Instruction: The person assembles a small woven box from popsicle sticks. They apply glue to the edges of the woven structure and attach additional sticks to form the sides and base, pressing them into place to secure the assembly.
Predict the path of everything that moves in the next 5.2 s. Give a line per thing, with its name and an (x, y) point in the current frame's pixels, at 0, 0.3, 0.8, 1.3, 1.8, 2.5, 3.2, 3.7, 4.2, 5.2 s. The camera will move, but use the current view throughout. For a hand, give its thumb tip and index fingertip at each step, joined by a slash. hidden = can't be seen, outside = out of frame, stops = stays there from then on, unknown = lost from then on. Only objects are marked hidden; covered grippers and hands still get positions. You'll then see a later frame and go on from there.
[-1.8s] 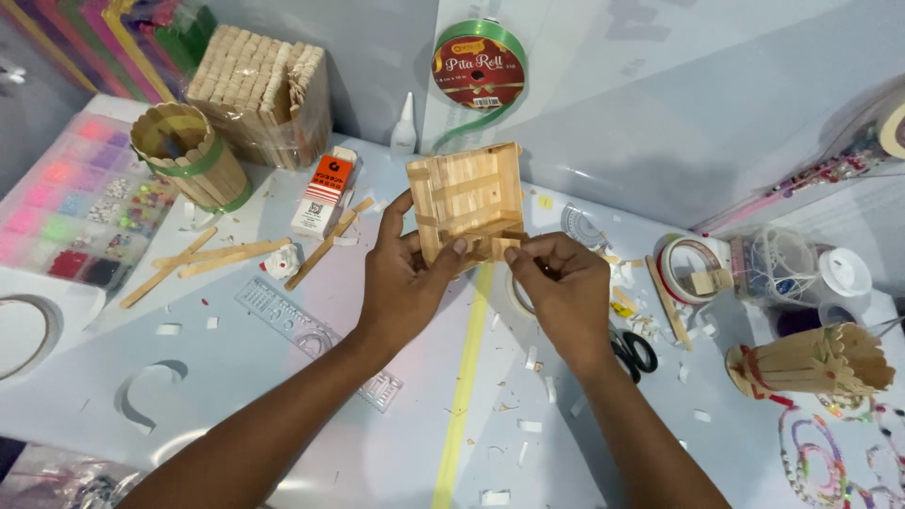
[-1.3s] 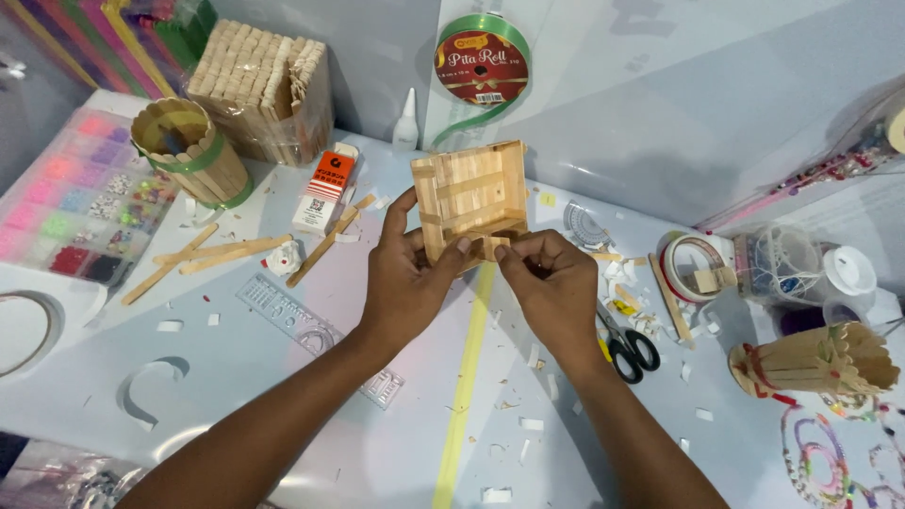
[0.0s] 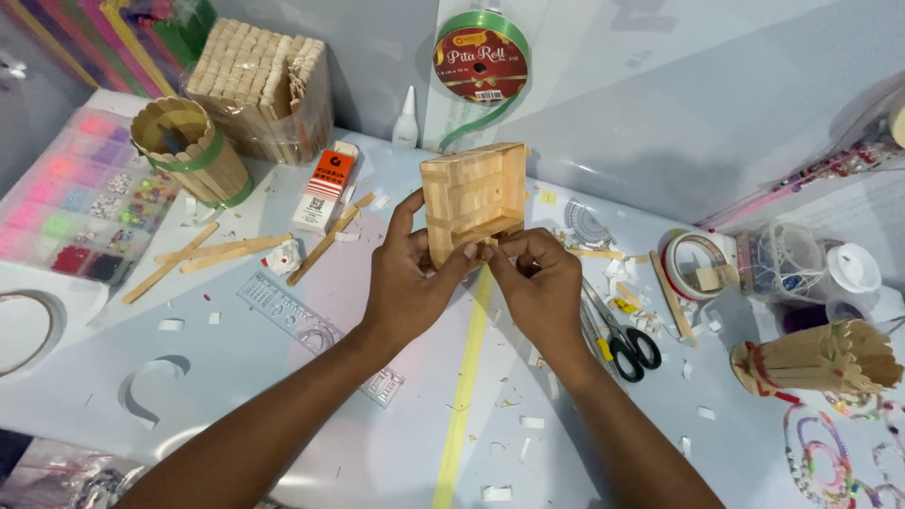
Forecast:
popsicle stick box: (475, 204) (477, 204) (483, 207) (485, 209) (488, 212) (499, 212) (497, 216) (503, 221) (506, 223) (496, 207)
small cut wooden stick piece: (489, 246) (489, 248) (493, 249) (495, 251) (495, 255) (494, 261) (500, 262) (503, 267) (503, 270) (495, 259)
left hand: (467, 246)/(430, 189) (465, 245)/(431, 186) (470, 255)/(437, 194) (474, 257)/(444, 199) (465, 243)/(444, 193) (472, 255)/(450, 194) (469, 251)/(453, 195) (475, 248)/(468, 192) (476, 253)/(472, 192) (464, 243)/(453, 184)
right hand: (491, 249)/(496, 257) (494, 249)/(498, 255) (492, 253)/(495, 260) (494, 252)/(497, 257) (524, 246)/(516, 256) (507, 264)/(503, 264) (526, 257)/(520, 253) (506, 289)/(501, 244) (497, 284)/(500, 248) (496, 265)/(508, 261)

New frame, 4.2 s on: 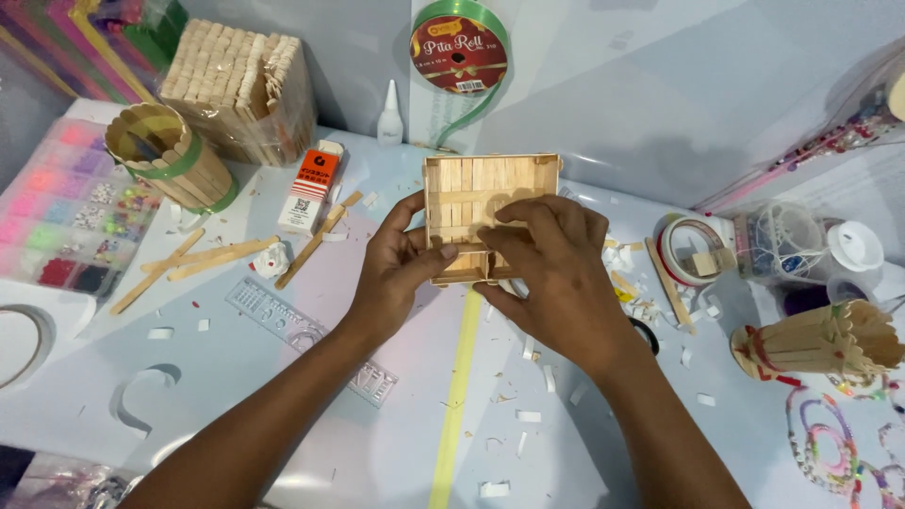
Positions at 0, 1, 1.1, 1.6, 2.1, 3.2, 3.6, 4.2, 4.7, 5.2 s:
popsicle stick box: (489, 216) (478, 201) (480, 201) (490, 216) (490, 215) (474, 199) (477, 199) (480, 202) (470, 202) (482, 214)
small cut wooden stick piece: (489, 264) (480, 254) (481, 255) (489, 266) (490, 266) (479, 250) (485, 249) (479, 248) (475, 247) (472, 261)
left hand: (458, 249)/(453, 186) (445, 239)/(434, 179) (445, 238)/(434, 178) (454, 250)/(447, 185) (454, 251)/(444, 184) (454, 247)/(421, 186) (461, 254)/(426, 188) (463, 256)/(428, 190) (444, 235)/(417, 182) (445, 243)/(434, 177)
right hand: (484, 279)/(485, 243) (482, 260)/(493, 255) (480, 260)/(495, 256) (482, 275)/(486, 239) (481, 272)/(487, 247) (494, 248)/(487, 255) (485, 252)/(493, 260) (488, 252)/(494, 265) (520, 235)/(529, 236) (515, 226)/(523, 188)

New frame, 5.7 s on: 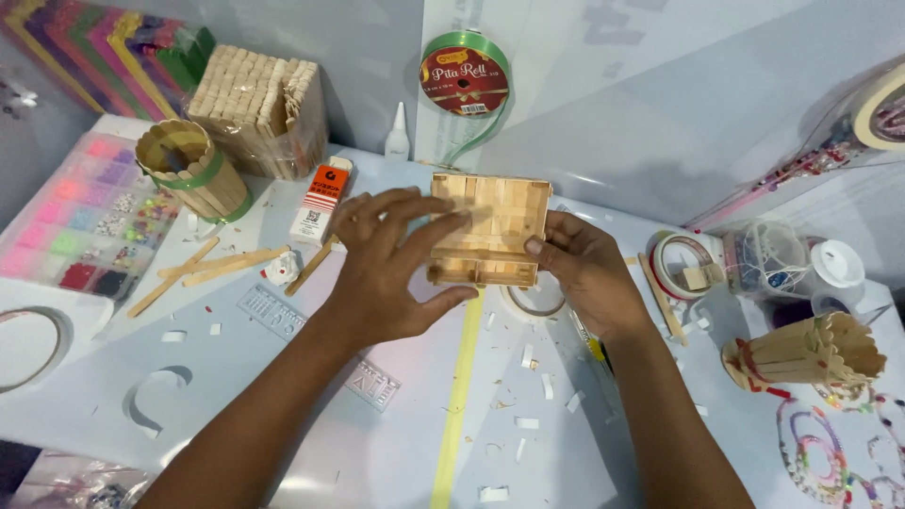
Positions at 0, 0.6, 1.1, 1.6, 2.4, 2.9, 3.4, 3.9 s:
popsicle stick box: (488, 230) (481, 233) (483, 233) (479, 235) (482, 241) (475, 228) (477, 220) (452, 207)
left hand: (476, 291)/(466, 222) (467, 287)/(472, 264) (467, 284)/(471, 261) (467, 289)/(473, 261) (452, 245)/(387, 167) (472, 264)/(459, 226) (476, 267)/(457, 226) (457, 242)/(436, 208)
right hand: (519, 243)/(519, 216) (509, 244)/(506, 221) (510, 244)/(507, 221) (509, 243)/(502, 224) (513, 238)/(502, 218) (542, 220)/(566, 202) (477, 268)/(490, 279) (493, 265)/(500, 267)

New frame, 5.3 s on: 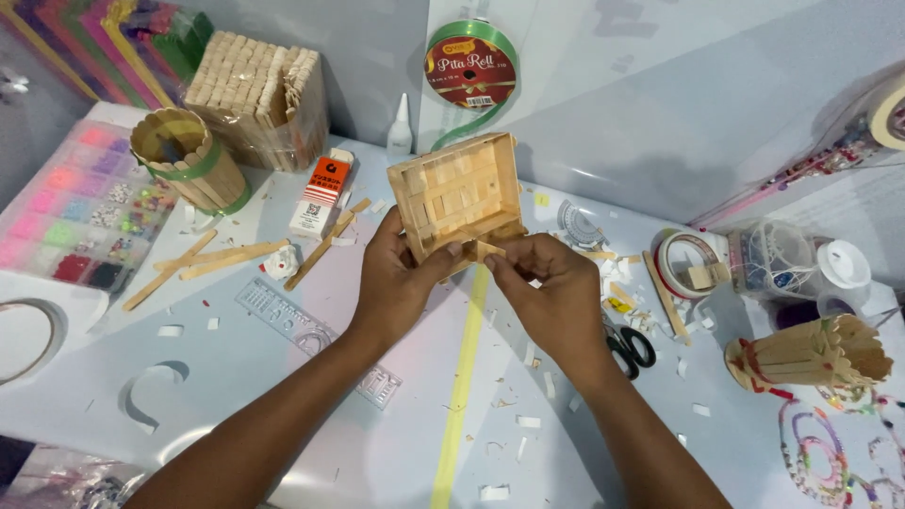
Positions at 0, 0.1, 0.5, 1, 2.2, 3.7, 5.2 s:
popsicle stick box: (458, 199) (458, 200) (460, 201) (465, 203) (468, 204) (476, 214) (492, 222)
small cut wooden stick piece: (488, 252) (486, 252) (484, 252) (484, 251) (480, 255) (482, 261) (491, 278)
left hand: (460, 242)/(440, 203) (459, 244)/(440, 204) (461, 244)/(442, 203) (466, 249)/(448, 209) (470, 251)/(454, 211) (476, 252)/(464, 212) (472, 269)/(471, 219)

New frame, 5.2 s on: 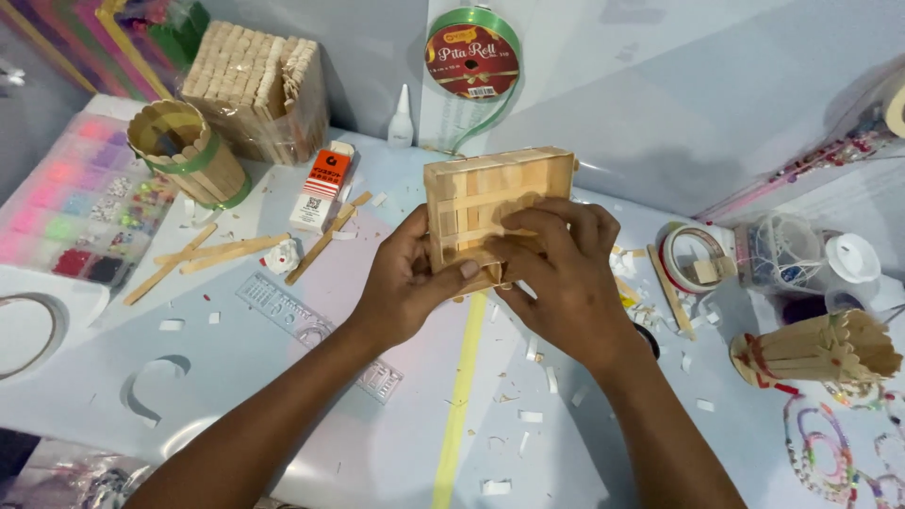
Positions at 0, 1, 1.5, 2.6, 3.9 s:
popsicle stick box: (495, 216) (485, 209) (462, 201) (474, 219) (476, 207)
small cut wooden stick piece: (493, 273) (493, 253) (494, 247) (526, 247) (490, 258)
left hand: (474, 264)/(473, 213) (477, 253)/(464, 205) (459, 232)/(443, 199) (460, 243)/(445, 201) (471, 242)/(450, 191)
right hand: (496, 264)/(492, 244) (491, 260)/(500, 270) (501, 250)/(509, 252) (534, 246)/(531, 231) (499, 264)/(502, 251)

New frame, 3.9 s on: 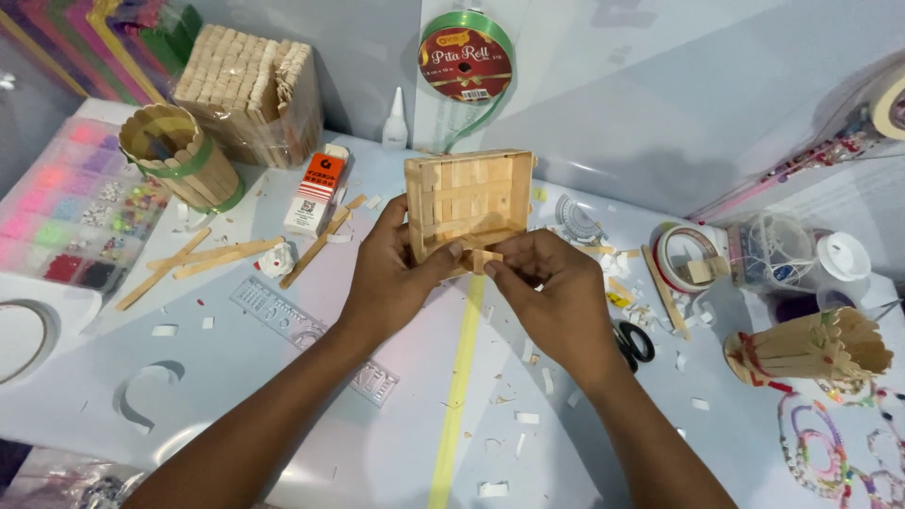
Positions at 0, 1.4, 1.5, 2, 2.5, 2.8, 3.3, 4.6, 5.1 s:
popsicle stick box: (470, 209) (472, 210) (470, 209) (477, 212) (480, 214) (479, 215) (481, 210) (483, 213) (498, 224)
left hand: (464, 245)/(444, 194) (456, 249)/(438, 203) (457, 246)/(439, 201) (462, 250)/(446, 206) (466, 251)/(454, 208) (465, 247)/(452, 204) (460, 244)/(450, 195) (454, 243)/(452, 203) (471, 268)/(459, 204)
right hand: (493, 266)/(496, 253) (477, 263)/(485, 263) (479, 269)/(483, 269) (482, 261)/(484, 266) (486, 258)/(486, 266) (494, 256)/(487, 263) (499, 285)/(497, 268) (498, 291)/(501, 233) (484, 283)/(490, 251)

